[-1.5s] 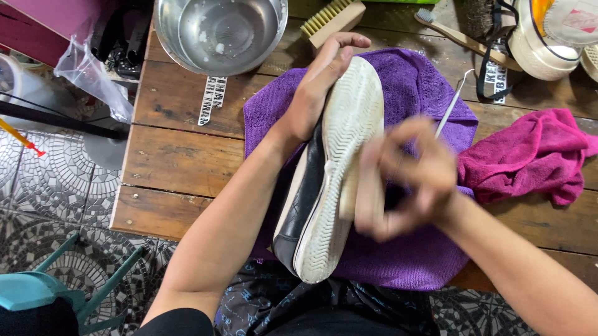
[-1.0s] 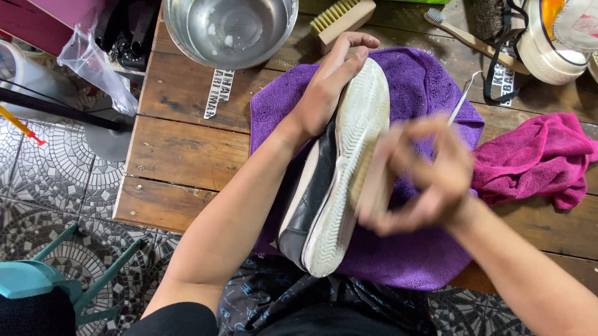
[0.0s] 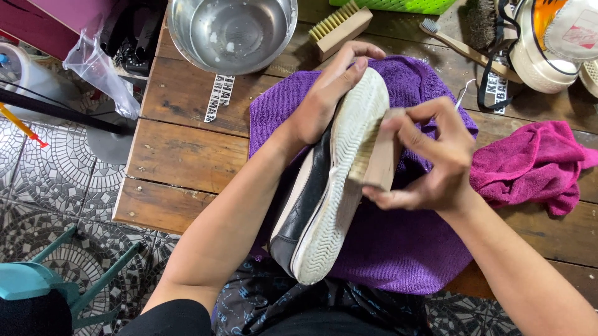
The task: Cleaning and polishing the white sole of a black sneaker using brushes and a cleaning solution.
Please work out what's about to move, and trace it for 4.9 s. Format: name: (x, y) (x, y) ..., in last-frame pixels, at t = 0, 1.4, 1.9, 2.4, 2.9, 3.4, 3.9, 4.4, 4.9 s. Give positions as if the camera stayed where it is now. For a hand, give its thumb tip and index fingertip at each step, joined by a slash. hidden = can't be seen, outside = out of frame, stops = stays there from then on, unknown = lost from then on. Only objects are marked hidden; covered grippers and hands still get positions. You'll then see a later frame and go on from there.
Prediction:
black sneaker with white sole: (332, 177) (329, 174) (327, 174) (330, 172) (332, 178) (332, 180) (328, 181) (333, 189) (332, 188)
wooden scrub brush: (377, 153) (369, 172) (370, 159) (353, 216) (353, 223) (362, 209) (366, 174) (376, 175) (357, 206)
left hand: (364, 61)/(382, 59) (355, 57)/(378, 55) (353, 54)/(372, 50) (360, 58)/(378, 53) (367, 66)/(385, 62) (369, 68)/(379, 64) (373, 76)/(383, 73) (386, 80)/(383, 71) (379, 77)/(380, 74)
right hand: (367, 193)/(385, 136) (366, 202)/(384, 142) (358, 211)/(377, 140) (394, 192)/(359, 221) (378, 245)/(353, 197) (367, 247)/(370, 169) (358, 216)/(373, 146) (364, 231)/(379, 149) (357, 248)/(369, 174)

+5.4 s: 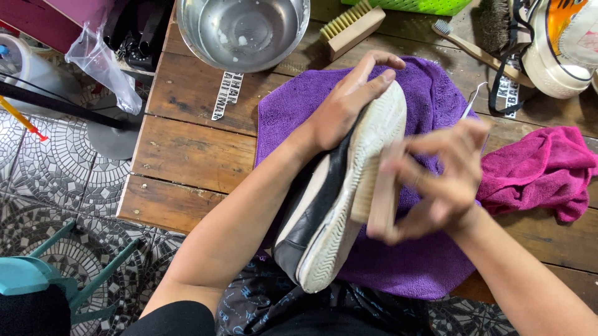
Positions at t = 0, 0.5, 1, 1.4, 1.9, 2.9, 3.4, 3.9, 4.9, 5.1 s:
wooden scrub brush: (377, 191) (398, 140) (380, 185) (383, 176) (390, 163) (390, 165) (382, 179) (377, 198) (405, 125) (391, 159)
left hand: (390, 74)/(401, 69) (382, 65)/(393, 62) (379, 66)/(394, 61) (376, 64)/(392, 61) (373, 60)/(392, 55) (369, 55)/(397, 56) (384, 65)/(405, 62) (399, 81)/(411, 76) (380, 69)/(411, 75) (379, 70)/(412, 73)
right hand: (394, 230)/(386, 163) (382, 189)/(407, 124) (371, 219)/(391, 155) (376, 218)/(391, 146) (379, 207)/(404, 137) (382, 211)/(397, 148) (391, 217)/(392, 158) (373, 231)/(385, 166) (390, 167)/(421, 104) (382, 200)/(409, 120)

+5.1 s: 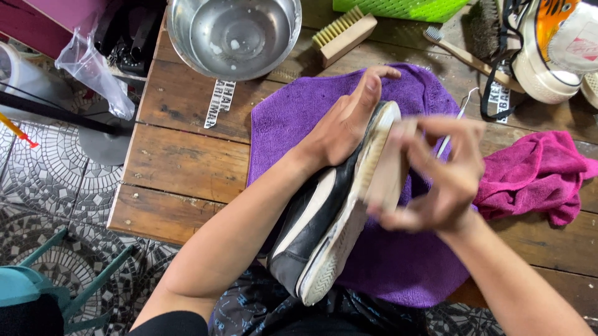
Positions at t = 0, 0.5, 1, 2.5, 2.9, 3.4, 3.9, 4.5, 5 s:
black sneaker with white sole: (336, 203) (336, 206) (331, 199) (335, 191) (336, 193) (335, 195) (336, 196) (335, 189) (327, 178)
wooden scrub brush: (383, 168) (386, 175) (395, 131) (401, 145) (398, 149) (364, 220) (389, 148) (360, 224) (348, 258)
left hand: (369, 81)/(403, 81) (367, 88)/(400, 78) (349, 80)/(394, 69) (350, 63)/(387, 53) (351, 63)/(390, 56) (356, 66)/(388, 59) (365, 71)/(394, 68) (354, 64)/(385, 60) (330, 46)/(364, 42)
right hand: (375, 209)/(400, 129) (383, 213)/(409, 136) (378, 180)/(409, 124) (388, 188)/(406, 136) (380, 197)/(405, 135) (361, 261)/(368, 193) (372, 200)/(395, 136) (380, 253)/(355, 206) (349, 306)/(341, 237)

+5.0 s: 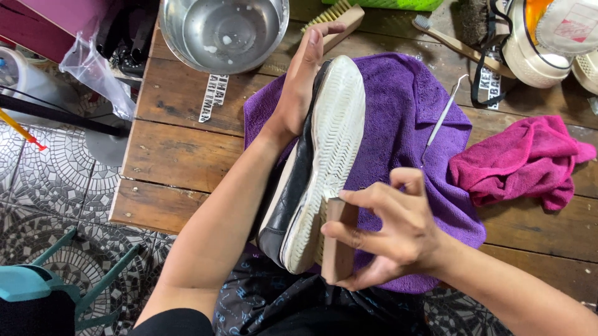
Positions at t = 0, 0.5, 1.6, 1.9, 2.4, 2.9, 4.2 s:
black sneaker with white sole: (316, 165) (319, 160) (333, 169) (330, 168) (330, 171) (329, 166) (353, 175)
wooden scrub brush: (335, 240) (401, 106) (408, 107) (407, 105) (367, 174) (429, 85) (403, 104)
left hand: (311, 34)/(347, 29) (321, 26)/(344, 27) (338, 40)/(362, 55) (344, 42)/(364, 55) (343, 45)/(360, 55) (326, 22)/(360, 31) (346, 54)/(372, 55)
right hand: (337, 286)/(328, 220) (401, 144)/(414, 81) (414, 150)/(423, 80) (401, 139)/(422, 70) (365, 201)/(377, 153) (418, 112)/(453, 68) (457, 52)/(455, 45)

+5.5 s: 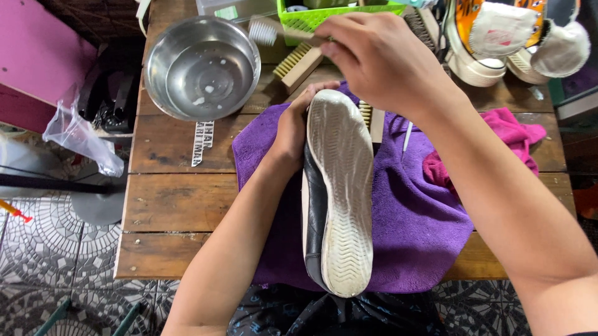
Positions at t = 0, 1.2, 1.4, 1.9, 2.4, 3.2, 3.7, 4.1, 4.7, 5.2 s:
black sneaker with white sole: (340, 192) (340, 196) (340, 195) (337, 194) (336, 195) (327, 178) stops
bamboo toothbrush: (304, 36) (259, 69) (260, 66) (276, 73) (286, 75) (401, 122) (368, 201) (365, 201) (366, 169) (356, 212)
left hand: (315, 87)/(337, 86) (312, 100)/(323, 101) (309, 99)/(323, 98) (311, 93)/(328, 93) (314, 90)/(330, 89) (295, 77)/(316, 82) (296, 77)/(317, 88) (294, 78)/(315, 91) (293, 78)/(315, 86) (290, 78)/(312, 86)
right hand: (324, 45)/(321, 38) (286, 64)/(265, 79) (283, 61)/(265, 73) (278, 66)/(276, 71) (295, 73)/(279, 71) (402, 114)/(403, 126) (368, 205)/(378, 184) (365, 208)/(376, 184) (359, 183)/(380, 166) (349, 219)/(366, 200)

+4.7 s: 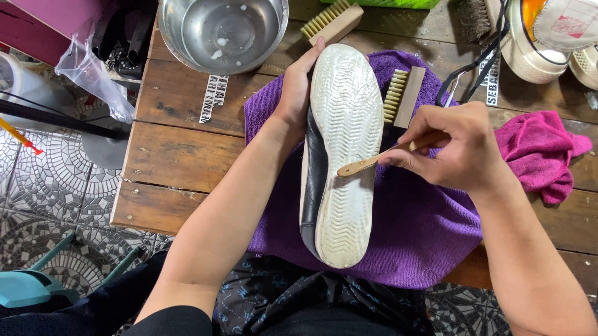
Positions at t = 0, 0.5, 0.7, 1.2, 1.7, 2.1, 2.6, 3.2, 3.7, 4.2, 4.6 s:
bamboo toothbrush: (388, 155) (368, 200) (368, 187) (373, 179) (358, 234) (363, 237) (378, 189) (373, 239) (397, 172) (355, 238) (356, 230)
right hand: (377, 170)/(404, 154) (359, 206)/(381, 189) (359, 199)/(383, 185) (362, 190)/(389, 173) (354, 239)/(375, 217) (363, 243)/(381, 215) (378, 205)/(399, 185) (370, 243)/(390, 215) (385, 191)/(409, 167) (355, 232)/(383, 212) (355, 229)/(383, 206)

